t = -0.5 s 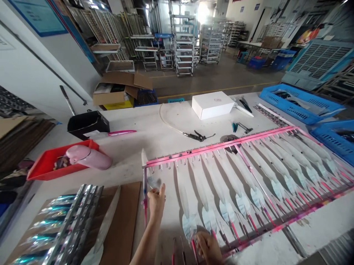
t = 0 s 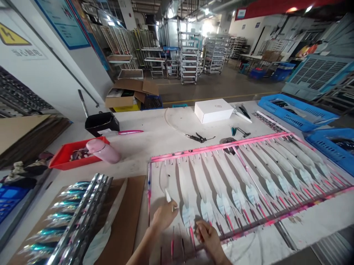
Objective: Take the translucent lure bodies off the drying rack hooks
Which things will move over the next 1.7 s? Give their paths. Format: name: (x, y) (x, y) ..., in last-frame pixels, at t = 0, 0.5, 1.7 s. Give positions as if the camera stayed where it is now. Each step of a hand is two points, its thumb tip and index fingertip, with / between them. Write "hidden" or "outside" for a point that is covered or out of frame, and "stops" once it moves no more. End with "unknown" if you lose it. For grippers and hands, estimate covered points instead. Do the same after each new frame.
translucent white lure body: (170, 199) (171, 205) (146, 224)
left hand: (174, 206)/(174, 204) (180, 198)/(177, 196) (157, 221)/(152, 218)
right hand: (201, 223)/(195, 227) (183, 246)/(182, 252) (169, 245)/(170, 242)

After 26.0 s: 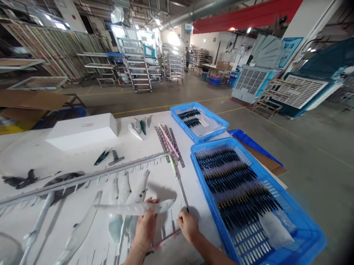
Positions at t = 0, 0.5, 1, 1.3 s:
translucent white lure body: (138, 208) (151, 214) (151, 212) (155, 204)
left hand: (154, 205)/(152, 199) (163, 209)/(160, 208) (163, 207)/(160, 206) (167, 200)/(165, 200)

